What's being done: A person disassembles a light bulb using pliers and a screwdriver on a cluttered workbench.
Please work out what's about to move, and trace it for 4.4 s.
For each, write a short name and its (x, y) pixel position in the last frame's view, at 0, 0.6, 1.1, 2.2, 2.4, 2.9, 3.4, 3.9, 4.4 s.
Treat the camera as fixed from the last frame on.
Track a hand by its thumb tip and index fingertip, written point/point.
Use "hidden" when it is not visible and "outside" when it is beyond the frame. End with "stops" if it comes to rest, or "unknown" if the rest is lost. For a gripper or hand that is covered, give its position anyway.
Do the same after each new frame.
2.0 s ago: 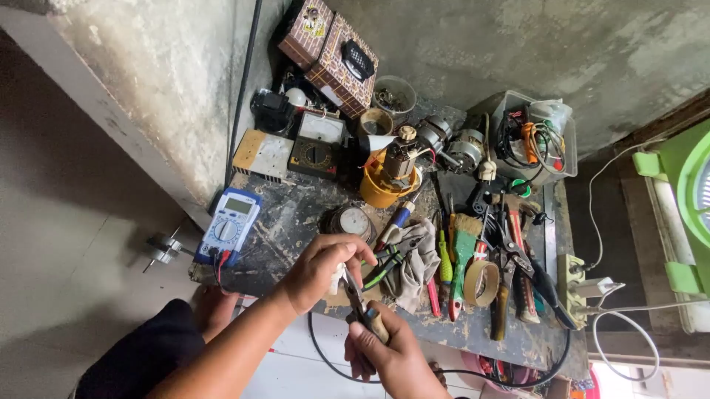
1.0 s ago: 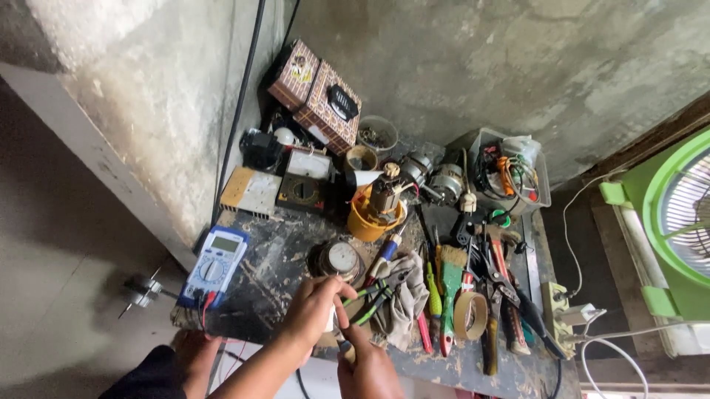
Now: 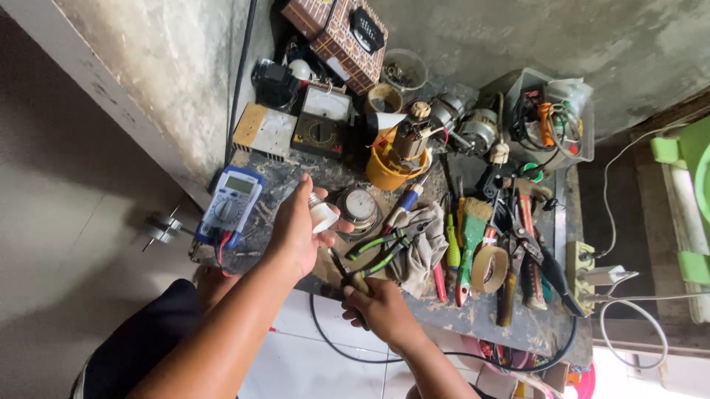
light bulb screw base with white plastic housing: (321, 213) (310, 217) (306, 219) (332, 218) (332, 216) (339, 222) (338, 235) stops
pliers with beige and black handles: (349, 279) (340, 279) (345, 276) (367, 264) (365, 261) (366, 263) (363, 276) stops
left hand: (305, 176)/(324, 194) (301, 190)/(325, 202) (300, 196)/(321, 197) (328, 212)/(342, 196) (328, 209)/(342, 194) (340, 218)/(357, 202) (341, 215)/(357, 220) stops
right hand: (345, 289)/(348, 298) (339, 297)/(331, 293) (344, 307)/(336, 295) (361, 283)/(363, 271) (363, 281)/(362, 273) (368, 284)/(367, 284) (356, 291)/(358, 299) (354, 290)/(346, 299) (354, 292)/(365, 280)

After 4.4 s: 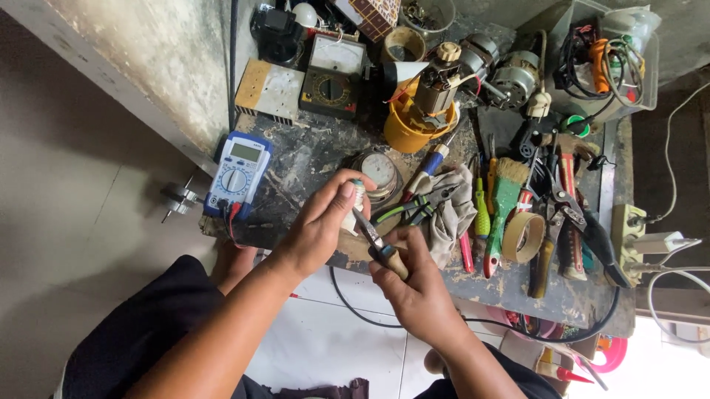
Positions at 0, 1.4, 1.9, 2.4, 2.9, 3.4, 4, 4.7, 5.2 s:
light bulb screw base with white plastic housing: (354, 202) (352, 210) (352, 212) (353, 205) (347, 196) (348, 196) (321, 185) (333, 189) (334, 183)
pliers with beige and black handles: (380, 248) (377, 250) (378, 243) (386, 237) (385, 231) (388, 244) (460, 195) (418, 197) (420, 193)
green and black handled pliers: (408, 211) (408, 211) (408, 211) (408, 211) (408, 211) (408, 211) (402, 217) (404, 222) (425, 223)
grey cloth rag: (448, 211) (448, 211) (448, 211) (448, 211) (448, 211) (448, 211) (448, 211) (460, 187) (466, 184)
left hand: (350, 185)/(375, 192) (342, 190)/(368, 203) (340, 187)/(368, 203) (336, 178)/(370, 189) (362, 192)/(359, 181) (370, 199)/(368, 178) (340, 180)/(331, 165) (355, 184)/(343, 167) (359, 181)/(346, 163)
right hand: (373, 265)/(385, 252) (367, 252)/(370, 254) (379, 244)/(385, 239) (383, 249)/(386, 230) (372, 243)/(386, 260) (379, 259)/(366, 268) (461, 213)/(459, 224) (417, 216)/(442, 199) (431, 216)/(439, 214)

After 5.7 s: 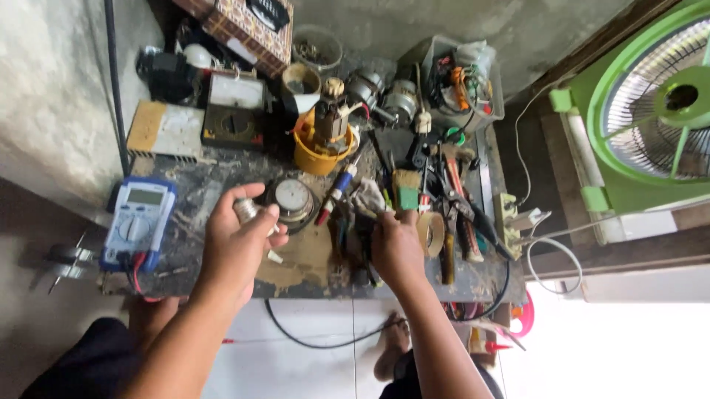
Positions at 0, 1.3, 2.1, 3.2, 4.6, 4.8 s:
light bulb screw base with white plastic housing: (248, 213) (256, 198) (271, 194) (260, 201) (260, 211) (264, 213)
green and black handled pliers: (365, 249) (464, 212) hidden hidden (509, 224) (509, 224)
grey cloth rag: (367, 202) (363, 231) stops
roll of brown tape: (430, 234) (430, 234) (430, 234) (430, 234) (441, 222) (439, 224)
left hand: (273, 207)/(259, 190) (279, 192)/(268, 174) (292, 191)/(286, 172) (274, 182)/(268, 169) (279, 201)/(273, 179) (283, 203)/(275, 184)
right hand: (378, 229)/(381, 225) (484, 209)/(477, 209) (456, 217)/(450, 198) (443, 216)/(436, 207) (414, 237)/(428, 209) (425, 229)/(430, 221)

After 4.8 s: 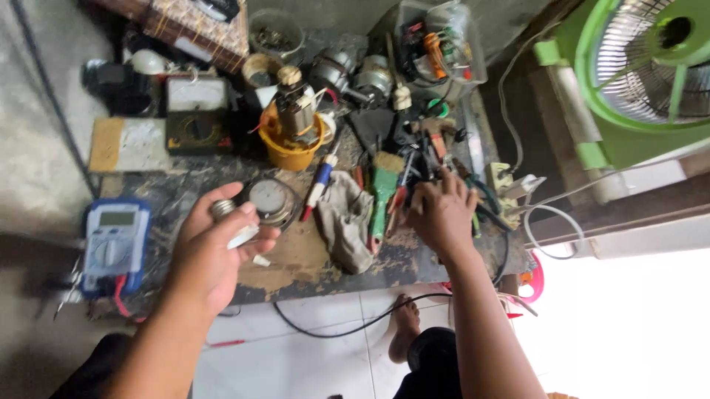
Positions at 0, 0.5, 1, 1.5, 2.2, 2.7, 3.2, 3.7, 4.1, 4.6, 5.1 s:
light bulb screw base with white plastic housing: (232, 221) (249, 240) (245, 225) (237, 220) (253, 225) (263, 224) (268, 223) (283, 216) (279, 213) (265, 208) (261, 205)
large tin snips with yellow-brown handles: hidden (441, 214) (441, 214) (441, 214) (450, 203) (452, 196) (460, 189) (483, 181) (483, 189) (376, 228) (314, 282)
roll of brown tape: (416, 208) (410, 225) stops
left hand: (250, 209)/(242, 188) (272, 242)/(255, 223) (256, 228)/(238, 198) (236, 224)/(229, 195) (250, 224)/(241, 198) (260, 222)/(252, 200) (266, 221)/(258, 198) (281, 214)/(277, 193) (272, 216)/(273, 189) (261, 214)/(261, 178) (252, 214)/(251, 168)
right hand: (412, 211)/(416, 202) (352, 229)/(350, 216) (464, 195)/(476, 192) (453, 200)/(468, 193) (442, 221)/(450, 221) (442, 235)/(451, 229) (454, 205)/(457, 216) (469, 209)/(482, 201) (442, 233)/(453, 218) (371, 307)/(364, 264) (330, 342)/(317, 271)

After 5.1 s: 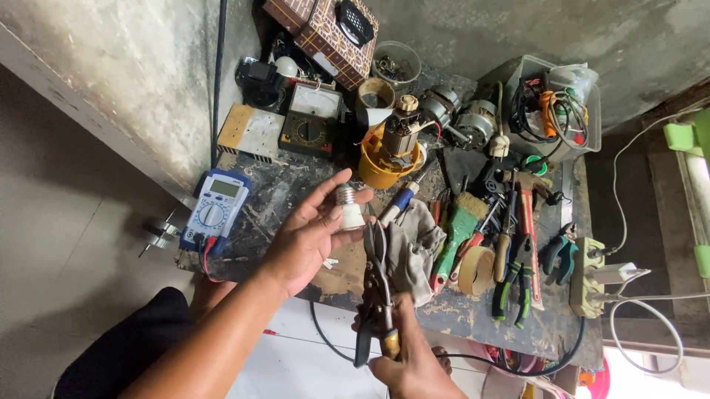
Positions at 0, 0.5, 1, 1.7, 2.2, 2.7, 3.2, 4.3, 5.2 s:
light bulb screw base with white plastic housing: (349, 207) (344, 205) (349, 212) (350, 214) (353, 217) (358, 210) (354, 213) (350, 221) (364, 229)
large tin snips with yellow-brown handles: (378, 294) (374, 297) (371, 294) (368, 294) (370, 295) (373, 291) (370, 294) (368, 303) (373, 298)
left hand: (342, 213)/(349, 173) (336, 210)/(343, 172) (340, 216)/(351, 180) (341, 217)/(354, 185) (345, 223)/(360, 190) (349, 226)/(349, 229) (350, 234)/(342, 226) (337, 238)/(333, 230) (340, 240)/(349, 233)
right hand: (373, 358)/(375, 286) (371, 358)/(352, 315) (365, 357)/(352, 318) (348, 360)/(345, 319) (355, 355)/(351, 320) (359, 343)/(361, 318) (356, 347)/(358, 315) (359, 359)/(357, 330) (369, 351)/(364, 319)

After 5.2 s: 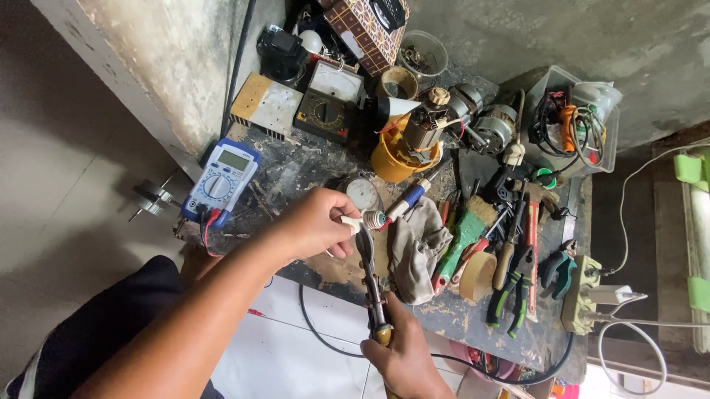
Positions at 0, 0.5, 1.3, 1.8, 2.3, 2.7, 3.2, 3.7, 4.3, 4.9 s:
light bulb screw base with white plastic housing: (373, 221) (372, 235) (379, 241) stops
large tin snips with yellow-brown handles: (374, 292) (379, 291) (380, 289) (375, 289) (370, 293) (369, 292) (368, 295) (364, 301) (364, 299) (360, 305)
white plastic housing piece: (352, 223) (354, 229) (361, 226) (353, 223) (347, 226) (345, 224) (345, 227) (340, 236) (341, 233) (331, 240)
left hand: (350, 229)/(359, 223) (349, 234)/(362, 225) (357, 232)/(369, 218) (352, 227)/(362, 213) (344, 237)/(356, 219) (341, 233)/(357, 215) (339, 228)/(360, 216) (325, 234)/(356, 226) (333, 227)/(351, 226) (316, 234)/(343, 236)
right hand: (367, 344)/(363, 312) (374, 342)/(388, 329) (372, 340)/(382, 326) (370, 338)/(385, 325) (365, 346)/(373, 329) (364, 342)/(377, 327) (361, 344)/(373, 330) (359, 351)/(369, 335) (359, 348)/(370, 332) (356, 350)/(367, 338)

